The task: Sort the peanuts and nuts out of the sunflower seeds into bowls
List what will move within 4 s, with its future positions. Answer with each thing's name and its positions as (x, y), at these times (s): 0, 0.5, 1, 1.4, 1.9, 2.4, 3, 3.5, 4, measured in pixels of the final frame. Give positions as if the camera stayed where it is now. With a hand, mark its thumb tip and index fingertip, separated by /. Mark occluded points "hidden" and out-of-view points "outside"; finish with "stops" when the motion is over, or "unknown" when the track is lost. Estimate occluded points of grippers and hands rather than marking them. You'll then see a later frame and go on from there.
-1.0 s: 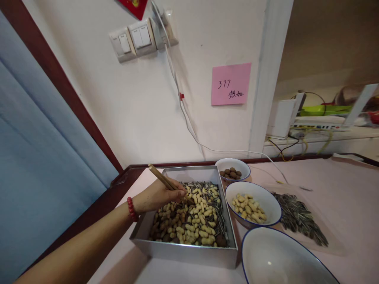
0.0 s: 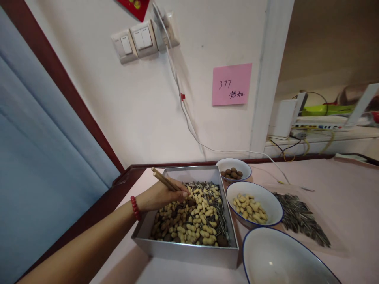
pair of wooden chopsticks: (172, 185) (172, 187) (175, 187) (169, 184) (163, 183) (171, 186) (167, 188) (184, 151) (171, 161)
round brown nut: (191, 202) (191, 202) (191, 202) (191, 202) (191, 202) (192, 200) (190, 199) (215, 167) hidden
left hand: (189, 195)/(189, 197) (190, 200)/(191, 199) (193, 198)/(193, 200) (189, 192)/(188, 197) (185, 190)/(184, 195) (191, 195)/(191, 198) (187, 193)/(186, 198) (209, 158)/(208, 162) (198, 167)/(197, 171)
right hand: (238, 181)/(221, 187) (234, 185)/(222, 194) (239, 182)/(223, 189) (237, 180)/(223, 191) (247, 179)/(229, 187) (246, 178)/(227, 187) (232, 192)/(218, 200) unknown

